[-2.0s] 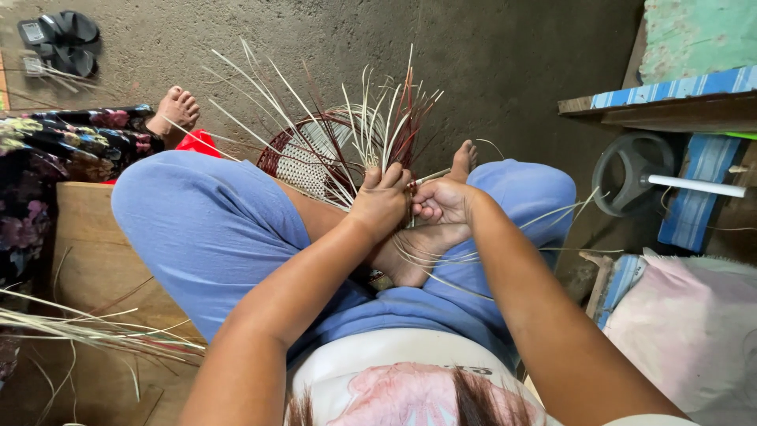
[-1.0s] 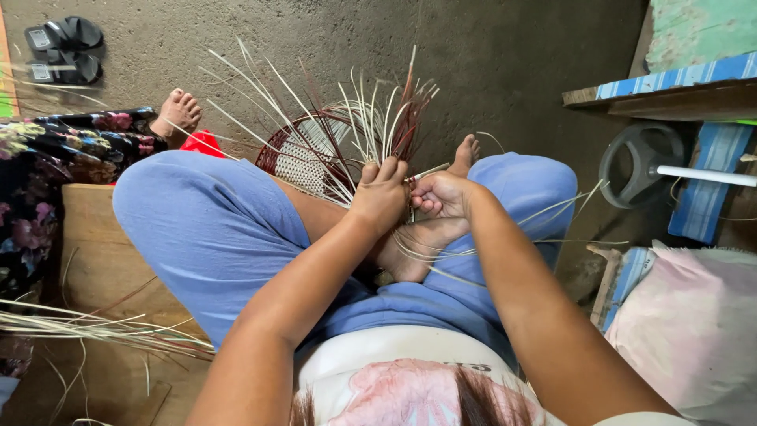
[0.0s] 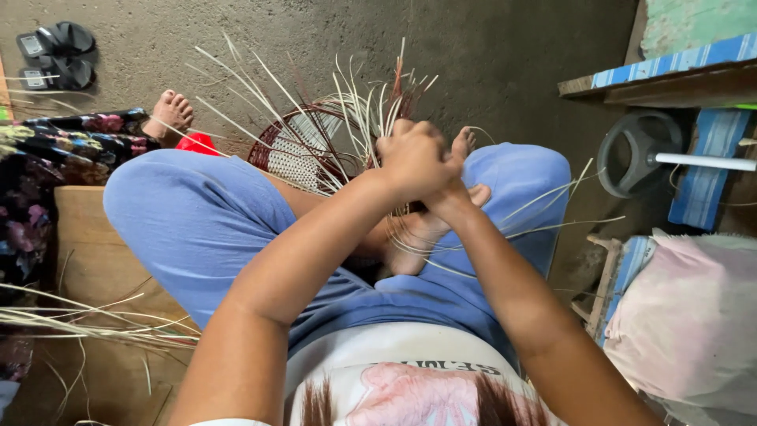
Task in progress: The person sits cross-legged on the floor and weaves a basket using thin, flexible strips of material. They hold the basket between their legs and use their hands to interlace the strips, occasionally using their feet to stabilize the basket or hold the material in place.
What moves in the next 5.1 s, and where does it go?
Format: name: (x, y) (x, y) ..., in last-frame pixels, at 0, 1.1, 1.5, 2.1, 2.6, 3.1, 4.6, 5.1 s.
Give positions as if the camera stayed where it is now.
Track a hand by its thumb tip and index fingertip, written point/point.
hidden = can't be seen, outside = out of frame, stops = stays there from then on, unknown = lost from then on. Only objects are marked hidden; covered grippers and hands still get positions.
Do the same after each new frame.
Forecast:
partly woven cream and maroon basket: (329, 160) (322, 168) (318, 175) (325, 161) (322, 160) (325, 157) (329, 140) (312, 142)
thin cream weaving strip: hidden (497, 206) (478, 260) (368, 288) (368, 287) (404, 212) (458, 135) hidden
left hand: (469, 129)/(433, 159) (396, 179)/(388, 175) (412, 184)/(393, 210) (383, 190)/(383, 192) (399, 192)/(397, 200) (462, 139)/(474, 144) (403, 138)/(409, 134) (385, 164)/(386, 155)
right hand: (416, 189)/(427, 171) (414, 182)/(417, 176) (401, 211)/(405, 215) (422, 176)/(422, 174) (412, 192)/(411, 185) (414, 177)/(430, 173) (426, 165)/(433, 166) (404, 175)/(402, 171)

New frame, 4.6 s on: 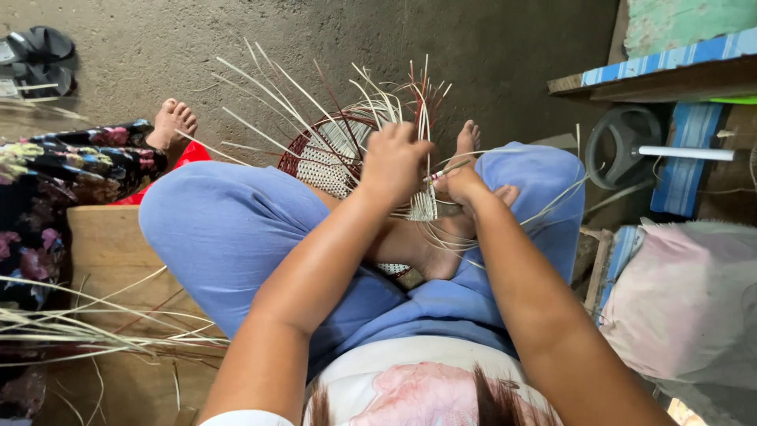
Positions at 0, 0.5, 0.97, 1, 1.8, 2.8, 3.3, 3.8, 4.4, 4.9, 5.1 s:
partly woven cream and maroon basket: (352, 163) (335, 166) (320, 162) (320, 162) (313, 158) (334, 167) (332, 165) (327, 166) (325, 166) stops
thin cream weaving strip: (479, 153) hidden hidden hidden hidden (400, 194) (328, 233) (311, 247) stops
left hand: (424, 157)/(429, 152) (401, 181)/(401, 172) (391, 191)/(384, 187) (390, 192)/(384, 188) (394, 182)/(394, 172) (409, 197)/(399, 201) (314, 242)/(300, 245) (294, 260)/(279, 268) (289, 266)/(279, 271) (288, 261)/(279, 266) (294, 265)/(282, 272)
right hand: (434, 176)/(440, 177) (415, 188)/(412, 184) (402, 203)/(387, 191) (403, 205)/(387, 192) (406, 206)/(387, 191) (400, 209)/(391, 212) (396, 191)/(410, 187) (397, 180)/(401, 169) (416, 99)/(419, 97) (409, 171)/(409, 164) (395, 178)/(403, 173)

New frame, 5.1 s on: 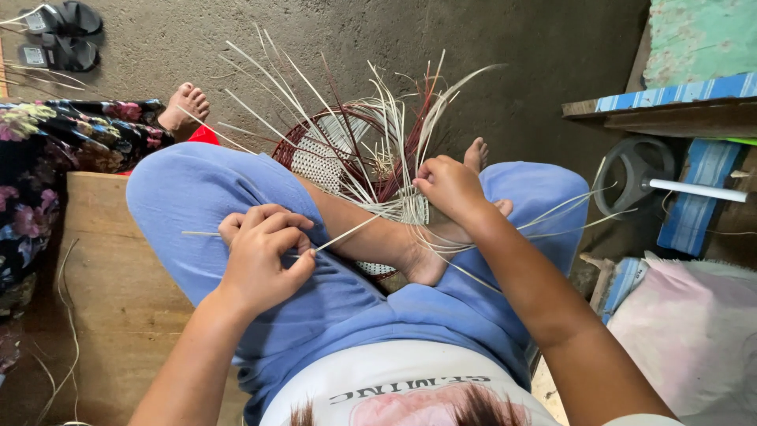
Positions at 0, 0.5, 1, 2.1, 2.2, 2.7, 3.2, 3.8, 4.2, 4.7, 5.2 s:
partly woven cream and maroon basket: (349, 163) (346, 164) (341, 165) (346, 152) (346, 151) (345, 151) (339, 157) (332, 151) stops
thin cream weaving strip: (331, 241) (335, 240) (316, 236) (306, 232) (311, 239) (358, 195) (413, 155) (389, 174) stops
left hand: (311, 253)/(299, 259) (320, 248)/(312, 252) (291, 244)/(281, 250) (268, 246)/(261, 251) (277, 259)/(268, 260) (335, 198)/(341, 193) (400, 182)/(404, 175) (380, 180)/(382, 177) (379, 188)/(380, 186) (391, 187)/(390, 184) (384, 183)/(385, 180)
right hand: (415, 183)/(423, 179) (414, 178)/(424, 174) (429, 163)/(437, 158) (410, 180)/(406, 174) stops

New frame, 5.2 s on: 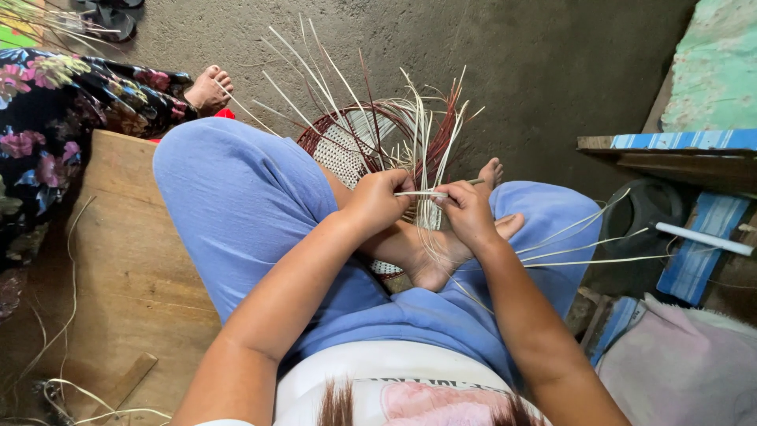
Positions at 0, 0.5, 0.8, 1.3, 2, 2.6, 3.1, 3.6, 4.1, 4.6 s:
thin cream weaving strip: (418, 193) (427, 209) (433, 210) (439, 206) (421, 184) (439, 193) (430, 195) (430, 193) hidden hidden
left hand: (409, 197)/(410, 194) (398, 204)/(400, 197) (397, 197)/(396, 196) (411, 191)/(405, 179) (414, 195)/(418, 190) (423, 193)/(420, 183) (417, 188)/(411, 176) (406, 200)/(410, 191) (403, 200)/(394, 189) (403, 200)/(387, 195)

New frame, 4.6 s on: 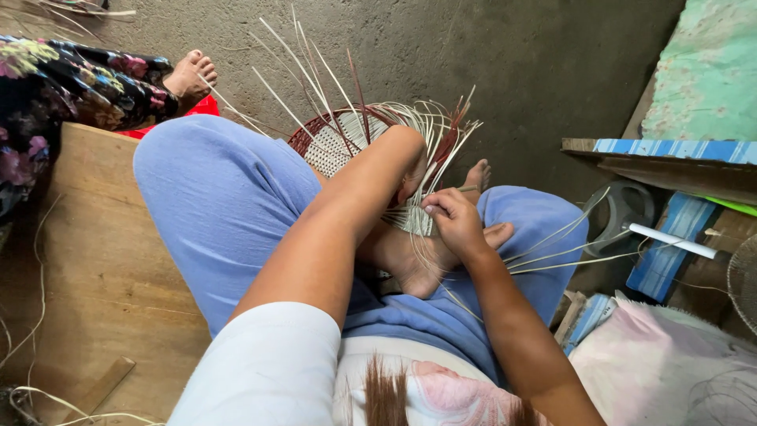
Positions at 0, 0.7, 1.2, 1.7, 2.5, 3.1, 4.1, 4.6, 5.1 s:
left hand: (401, 208)/(383, 201) (397, 210)/(384, 205) (397, 209)/(396, 200) (391, 220)/(396, 203) (396, 208)/(385, 201) (396, 214)/(386, 212) (393, 216)/(392, 208) (398, 214)/(402, 201) (399, 213)/(401, 203)

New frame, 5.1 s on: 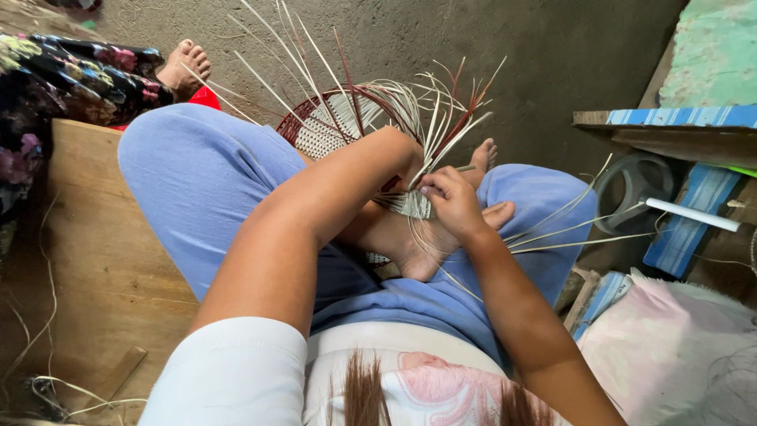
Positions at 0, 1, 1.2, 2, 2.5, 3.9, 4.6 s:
left hand: (397, 187)/(399, 177) (414, 185)/(401, 184) (421, 189)/(404, 189) (423, 185)/(412, 188) (430, 191)/(416, 192) (406, 196)/(406, 188) (405, 205)/(393, 189)
right hand: (421, 188)/(420, 184) (414, 193)/(416, 193) (414, 193)/(418, 195) (415, 197)/(420, 199) (413, 193)/(419, 194) (432, 214)/(433, 207) (429, 209)/(432, 203)

